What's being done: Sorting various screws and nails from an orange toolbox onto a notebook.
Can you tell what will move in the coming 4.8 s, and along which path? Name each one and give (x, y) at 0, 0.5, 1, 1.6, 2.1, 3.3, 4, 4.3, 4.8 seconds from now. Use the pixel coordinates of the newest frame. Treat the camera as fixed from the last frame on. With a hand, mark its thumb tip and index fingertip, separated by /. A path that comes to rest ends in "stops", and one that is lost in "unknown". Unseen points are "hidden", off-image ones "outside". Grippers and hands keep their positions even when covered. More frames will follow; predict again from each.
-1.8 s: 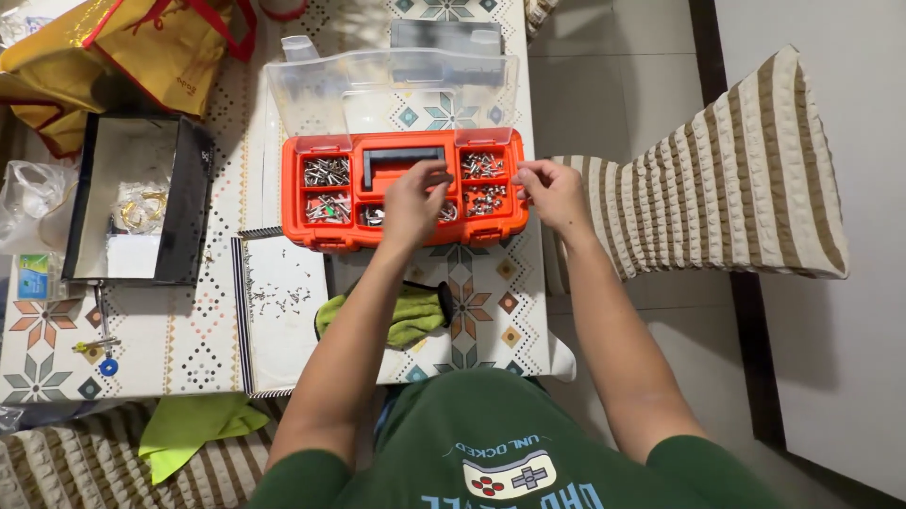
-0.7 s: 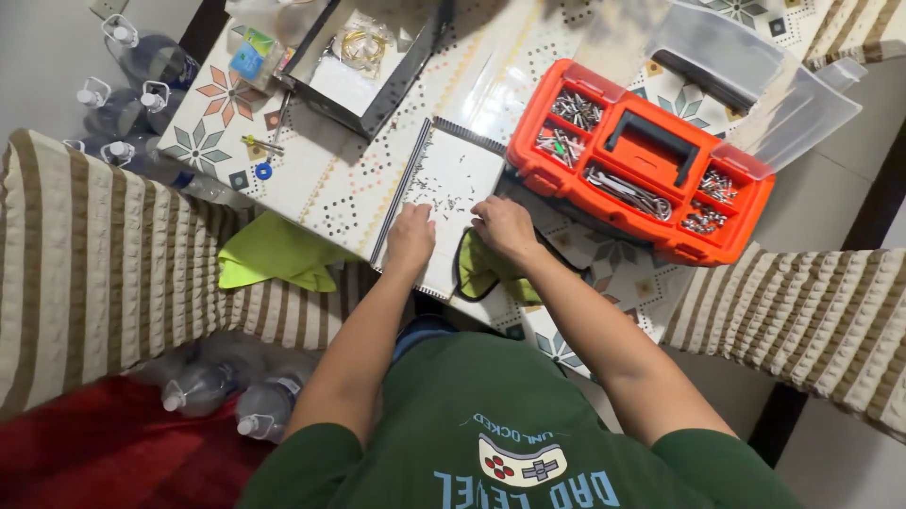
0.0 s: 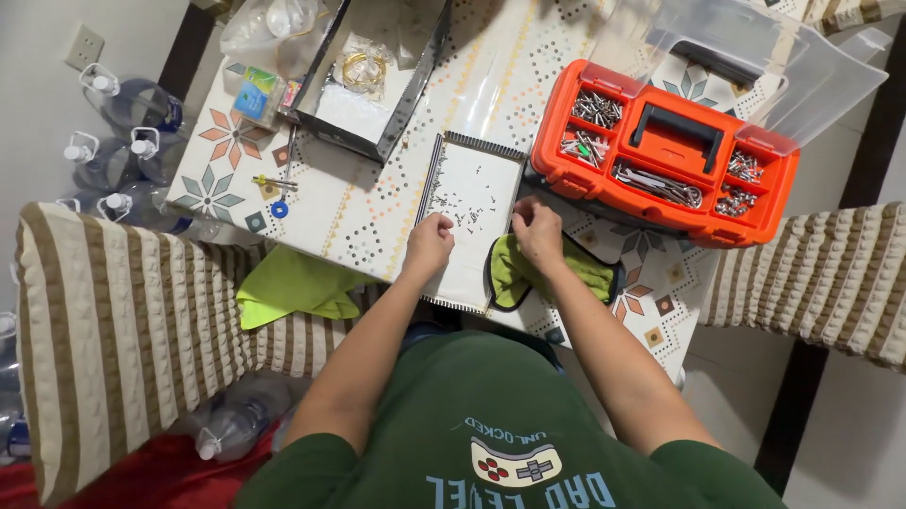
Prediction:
pinch of tiny screws: (447, 228) (454, 208) (460, 207) (715, 181) (749, 148) hidden hidden hidden hidden
left hand: (447, 233)/(447, 226) (455, 221)/(457, 211) (462, 215)/(459, 210) (721, 185)/(718, 177) (749, 148)/(750, 140) (458, 231)/(450, 215) (459, 225)/(459, 223) stops
right hand: (516, 212)/(521, 209) (490, 191)/(500, 192) (497, 207)/(504, 207) (757, 203)/(758, 206) (771, 170)/(762, 167) (556, 258)/(556, 247) (481, 220)/(484, 219) (492, 217)/(496, 211) (480, 222)/(483, 220)

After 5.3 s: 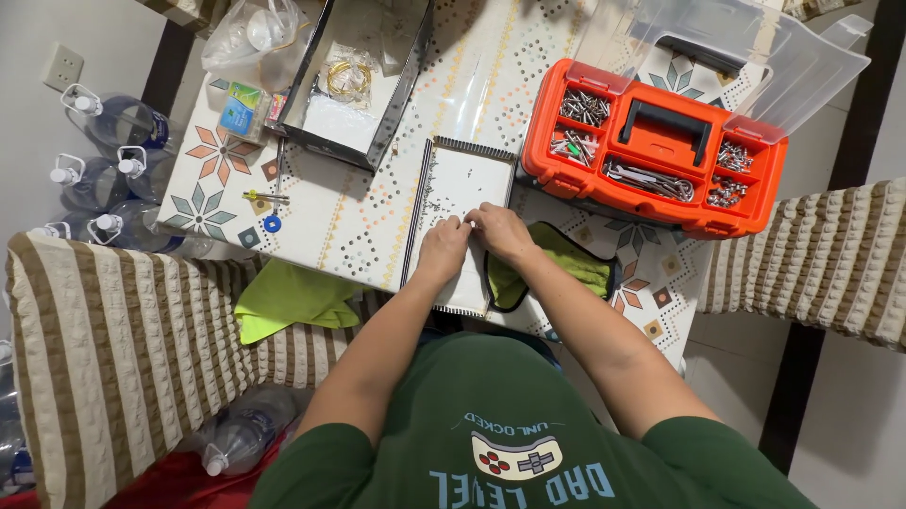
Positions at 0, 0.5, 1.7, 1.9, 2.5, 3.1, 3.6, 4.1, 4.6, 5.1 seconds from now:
pinch of tiny screws: (470, 219) (478, 218) (763, 166) (774, 167) hidden hidden hidden hidden hidden hidden
left hand: (463, 237)/(465, 230) (454, 232)/(449, 231) (750, 161)/(748, 154) (746, 155)/(741, 149) (506, 257)/(501, 250) (433, 250)/(431, 233) (428, 218)/(432, 201) (434, 218)/(432, 211) (435, 218)/(431, 213) (436, 183)/(441, 182)
right hand: (474, 230)/(469, 222) (476, 222)/(480, 220) (759, 168)/(772, 164) (772, 169)/(778, 165) (595, 253)/(595, 249) (458, 213)/(447, 195) (449, 206)/(450, 197) (436, 209)/(438, 204) (440, 212)/(444, 209) (477, 196)/(479, 190)

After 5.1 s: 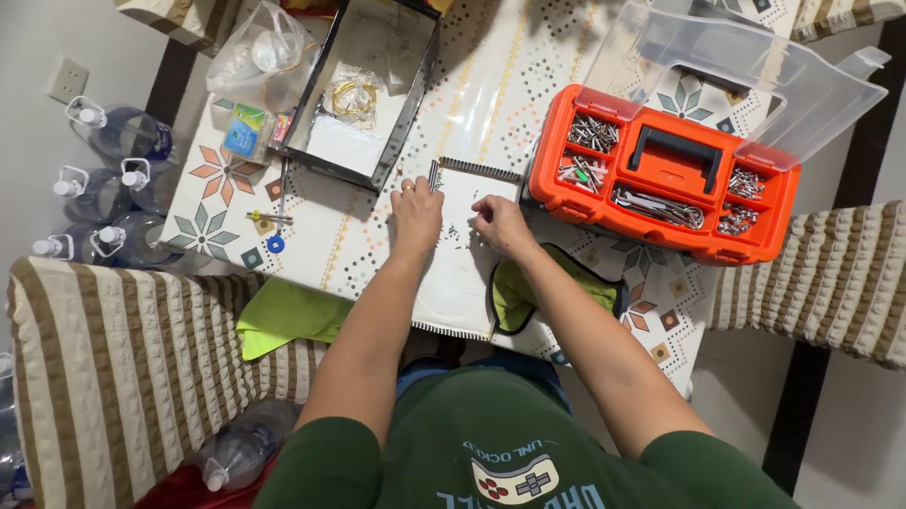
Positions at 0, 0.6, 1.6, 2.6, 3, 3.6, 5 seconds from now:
pinch of tiny screws: (476, 213) (473, 202) (464, 211) (461, 216) (482, 226) (760, 220) hidden
left hand: (434, 204)/(438, 203) (434, 225)/(434, 217) (410, 254)/(416, 245) (443, 249)/(435, 236) (455, 244)/(452, 237) (709, 224)/(704, 210) (436, 237)/(437, 228)
right hand: (474, 217)/(476, 211) (471, 208)/(473, 190) (464, 211)/(468, 209) (460, 218)/(460, 214) (481, 224)/(485, 222) (758, 221)/(764, 220) (476, 240)/(475, 231)

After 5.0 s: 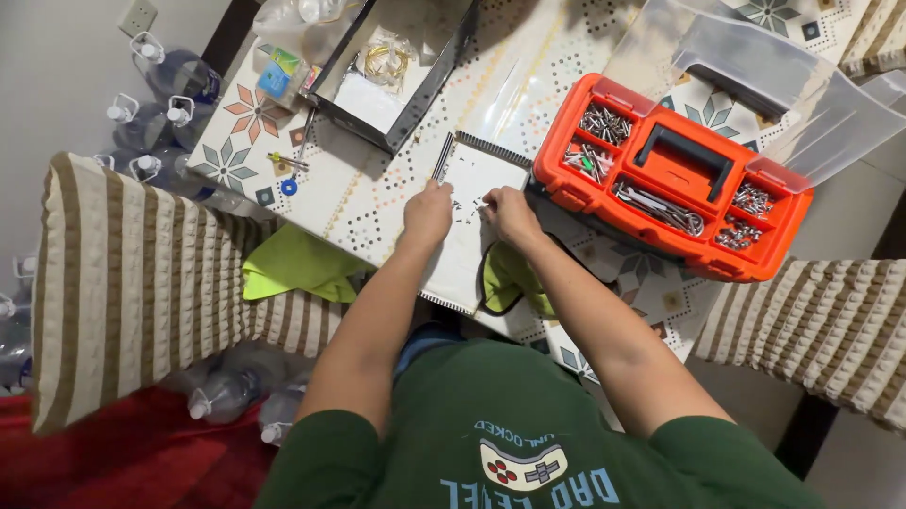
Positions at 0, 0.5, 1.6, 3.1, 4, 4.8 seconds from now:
left hand: (446, 203)/(449, 194) (450, 189)/(452, 184) (434, 177)/(434, 179) (711, 194)/(713, 188) (452, 242)/(451, 225) (450, 220)/(457, 210)
right hand: (484, 211)/(485, 203) (475, 206)/(476, 204) (493, 204)/(497, 204) (783, 214)/(787, 200) (520, 235)/(520, 223) (501, 212)/(500, 201)

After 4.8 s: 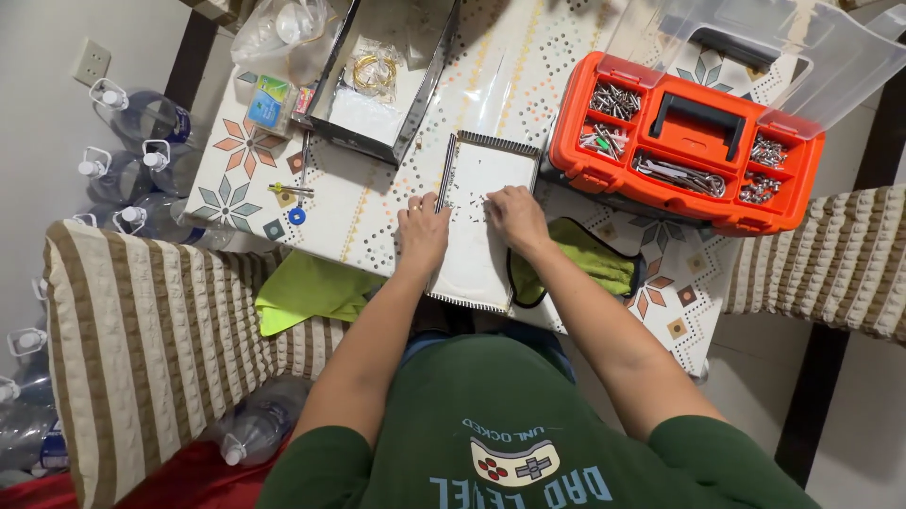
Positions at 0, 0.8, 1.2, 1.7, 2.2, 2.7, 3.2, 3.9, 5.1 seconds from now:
pinch of tiny screws: hidden (487, 203) (522, 207) (509, 188) (501, 208) (498, 204) (709, 207) (779, 167) hidden
left hand: (441, 225)/(446, 213) (448, 220)/(447, 215) (465, 217)/(467, 209) (468, 215)/(467, 212) (478, 222)/(474, 220) (456, 221)/(459, 221) (684, 190)/(677, 191) (776, 154)/(771, 146) (451, 246)/(445, 228)
right hand: (490, 209)/(488, 198) (486, 203)/(490, 201) (525, 208)/(524, 201) (506, 192)/(510, 183) (498, 213)/(498, 209) (498, 210)/(497, 206) (708, 212)/(706, 210) (778, 170)/(783, 166) (483, 209)/(475, 189)

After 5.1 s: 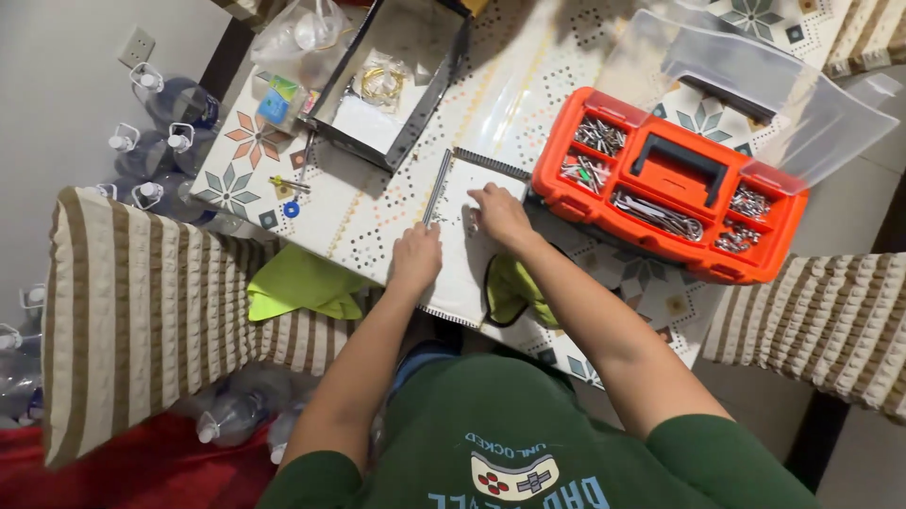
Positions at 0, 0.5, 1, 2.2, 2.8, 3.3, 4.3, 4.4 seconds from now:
pinch of tiny screws: hidden hidden hidden (503, 209) (498, 217) (507, 207) (754, 232) (756, 223)
left hand: (439, 246)/(436, 227) (441, 217)/(441, 203) (441, 172)/(443, 162) (430, 185)/(433, 181) (435, 209)/(435, 210) (447, 214)/(445, 213) (732, 212)/(731, 205) (750, 203)/(748, 196)
right hand: (474, 213)/(469, 194) (468, 186)/(463, 170) (453, 180)/(454, 173) (503, 215)/(507, 216) (496, 218)/(501, 215) (503, 225)/(505, 226) (752, 236)/(755, 235) (760, 224)/(762, 224)

